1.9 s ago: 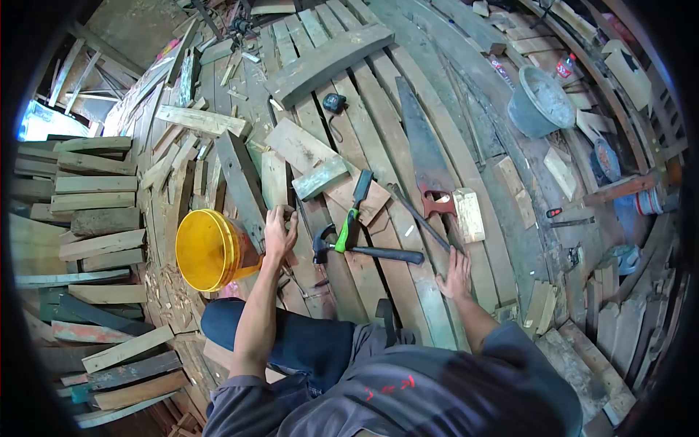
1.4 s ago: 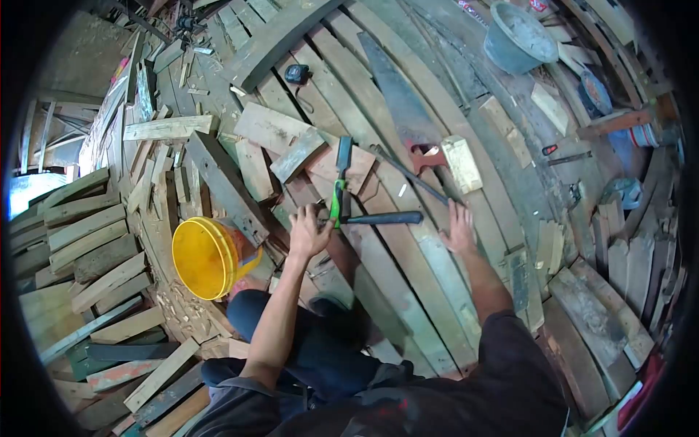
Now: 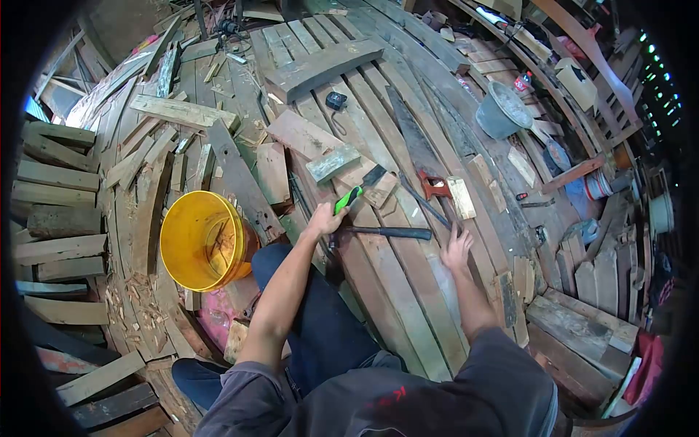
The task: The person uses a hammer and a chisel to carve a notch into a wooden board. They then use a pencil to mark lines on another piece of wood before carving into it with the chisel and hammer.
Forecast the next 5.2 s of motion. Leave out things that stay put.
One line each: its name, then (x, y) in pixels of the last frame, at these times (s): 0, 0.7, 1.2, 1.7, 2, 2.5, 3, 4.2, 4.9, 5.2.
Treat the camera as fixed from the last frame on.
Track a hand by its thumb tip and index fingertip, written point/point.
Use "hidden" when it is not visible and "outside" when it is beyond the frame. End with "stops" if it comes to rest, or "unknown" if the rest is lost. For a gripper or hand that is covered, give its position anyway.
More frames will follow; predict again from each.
green-handled chisel: (358, 190) (324, 199) (332, 187) (361, 173) (363, 153) (369, 154) (373, 157) (388, 145) (392, 152) (400, 154)
claw hammer: (377, 231) (373, 246) (415, 272) (415, 278) stops
left hand: (348, 208)/(338, 205) (315, 184)/(314, 187) (340, 182)/(336, 182) (376, 168)/(365, 172) (379, 145)/(375, 149) (392, 147)/(387, 157) (394, 150)/(388, 165) (409, 143)/(399, 156) (413, 151)/(402, 161) (416, 152)/(403, 160)
right hand: (442, 246)/(456, 223) (391, 263)/(398, 253) (430, 297)/(440, 289) (425, 299)/(435, 293) stops

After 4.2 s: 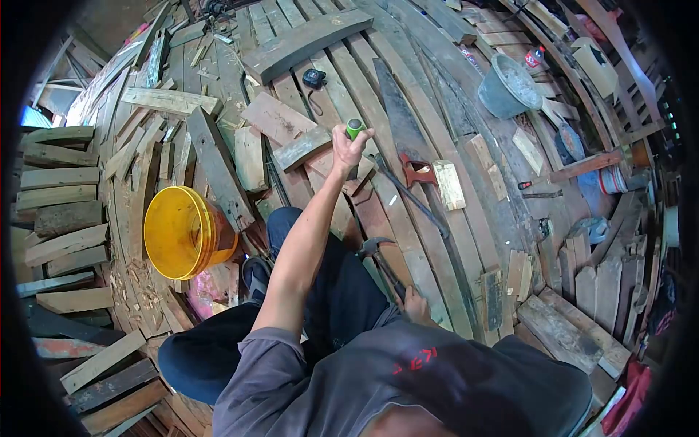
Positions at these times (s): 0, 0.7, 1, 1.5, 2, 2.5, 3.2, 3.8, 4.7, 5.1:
green-handled chisel: (354, 130) (357, 140) (359, 141) (359, 134) (357, 139) (361, 144) (362, 143) (329, 140) (306, 158) (318, 155)
claw hammer: (390, 273) (387, 272) (391, 272) (392, 272) (426, 255) (448, 200) (437, 152) (432, 234) (418, 268) (419, 261)
left hand: (370, 130)/(360, 144) (375, 139)/(363, 151) (375, 141)/(362, 151) (375, 134)/(367, 141) (372, 143)/(362, 151) (375, 148)/(366, 154) (375, 150)/(366, 155) (343, 136)/(340, 143) (307, 134)/(304, 140) (325, 139)/(315, 134)
right hand: (396, 298)/(408, 293) (397, 298)/(409, 292) (398, 297)/(409, 292) (400, 295)/(411, 290) (427, 284)/(436, 284) (435, 223)/(439, 232) (416, 204)/(423, 205) (424, 248)/(426, 259) (414, 279)/(419, 288) (414, 280)/(419, 284)

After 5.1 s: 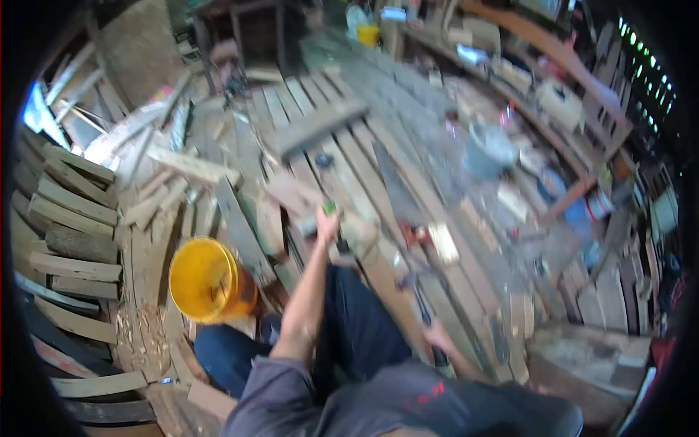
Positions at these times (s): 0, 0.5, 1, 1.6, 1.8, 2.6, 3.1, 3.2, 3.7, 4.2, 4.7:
green-handled chisel: (333, 221) (328, 193) (283, 217) (288, 219) (292, 218) (342, 225) (468, 312) (469, 314) (440, 316) (429, 318) (429, 318)
claw hammer: (424, 309) (425, 312) (425, 309) (415, 315) (408, 315) stops
left hand: (339, 207)/(331, 204) (344, 186)/(346, 177) (289, 228)/(295, 214) (298, 227)/(296, 226) (303, 226)/(305, 220) (374, 242)/(365, 230) (483, 323)/(479, 314) (485, 324)/(477, 317) (474, 319)/(467, 309) (485, 272)/(483, 269) (513, 234)/(500, 236)
right hand: (420, 325)/(426, 329) (423, 331)/(428, 334) (422, 328)/(428, 329) (414, 332)/(421, 327) (423, 328)/(428, 324) (462, 295)/(482, 287) (464, 291)/(481, 283) (464, 291)/(481, 283) (477, 279)/(488, 278) stops

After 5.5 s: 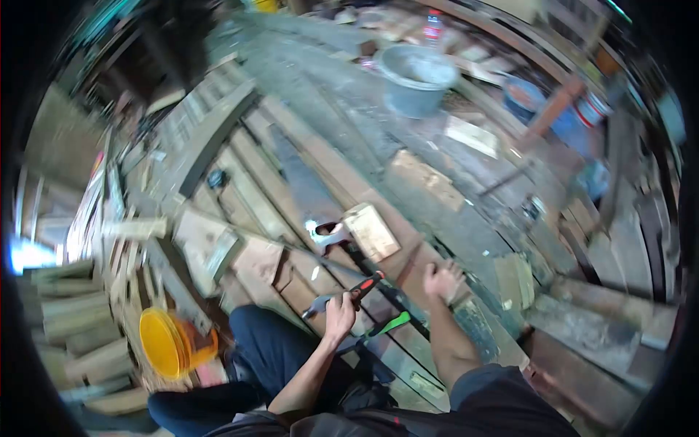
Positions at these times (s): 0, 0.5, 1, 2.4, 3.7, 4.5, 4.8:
grey sharpening stone block: (223, 255) (223, 255) (226, 247) (257, 199) stops
left hand: (349, 291)/(354, 294) (293, 314)/(286, 317) (230, 261)/(211, 246) (257, 246)/(218, 250) (202, 269)/(206, 260) (181, 276)/(175, 278) (151, 294)/(150, 292)
right hand: (433, 264)/(451, 262) (434, 264)/(451, 261) (434, 263)/(452, 259) (434, 263)/(450, 263) (433, 262)/(452, 262) (431, 267)/(451, 262) (353, 296)/(361, 301)

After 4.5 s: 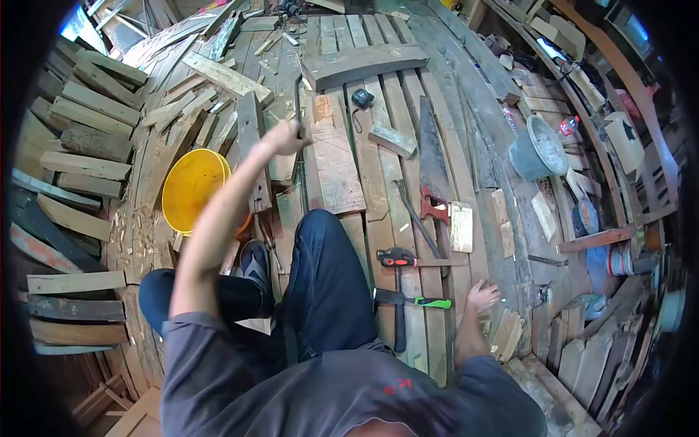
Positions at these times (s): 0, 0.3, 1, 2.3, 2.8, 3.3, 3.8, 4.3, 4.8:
file with red and black handle: (422, 262) (422, 262) (425, 261) (358, 203) (357, 212) (365, 203) (347, 212) (347, 166) (322, 148)
notched wooden board: (334, 156) (334, 156) (334, 156) (334, 156) (334, 156) (334, 153) (314, 151) stops
left hand: (308, 143)/(294, 141) (260, 134)/(256, 133) (277, 205)/(278, 194) (313, 152)/(298, 147) (319, 159)/(306, 166) (332, 165)/(305, 161) (310, 163)/(292, 165) stops
right hand: (480, 280)/(492, 286) (427, 263)/(426, 271) (410, 263)/(407, 264) (358, 228)/(365, 224) (354, 231)/(362, 235) (363, 216)/(368, 222) (350, 221)/(354, 227) (352, 181)/(360, 185) (328, 158)/(338, 164)

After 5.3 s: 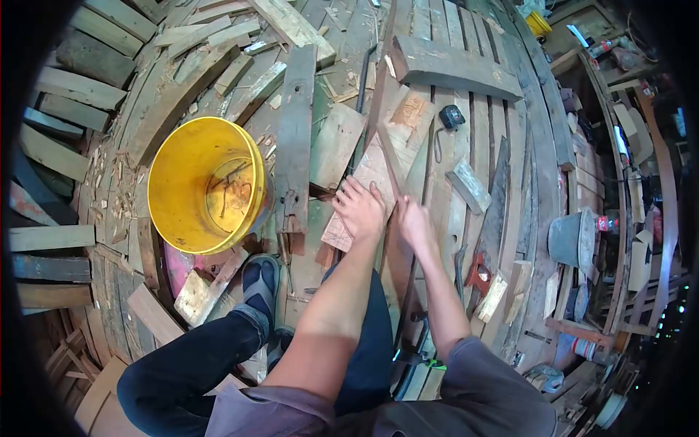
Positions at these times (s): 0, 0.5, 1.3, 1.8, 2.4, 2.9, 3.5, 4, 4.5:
file with red and black handle: (395, 175) (406, 180) (405, 176) (410, 172) (423, 192) (405, 161) (424, 201) (437, 216) (428, 209)
notched wooden board: (378, 165) (379, 167) (379, 167) (379, 165) (401, 179) (393, 172) (399, 182) (416, 207) (413, 199)
left hand: (370, 183)/(346, 176) (370, 185)/(346, 177) (370, 184)/(345, 177) (371, 183)/(345, 178) (401, 201)/(366, 189) (395, 193)/(360, 187) (403, 201)/(376, 182) (405, 226)/(375, 211) (404, 225)/(376, 209)
right hand: (403, 196)/(406, 202) (407, 200)/(409, 209) (404, 194)/(403, 204) (405, 183)/(404, 193) (427, 218)/(430, 222) (410, 189)/(413, 197) (429, 232)/(429, 232) (437, 248)/(440, 250) (425, 238)/(434, 238)

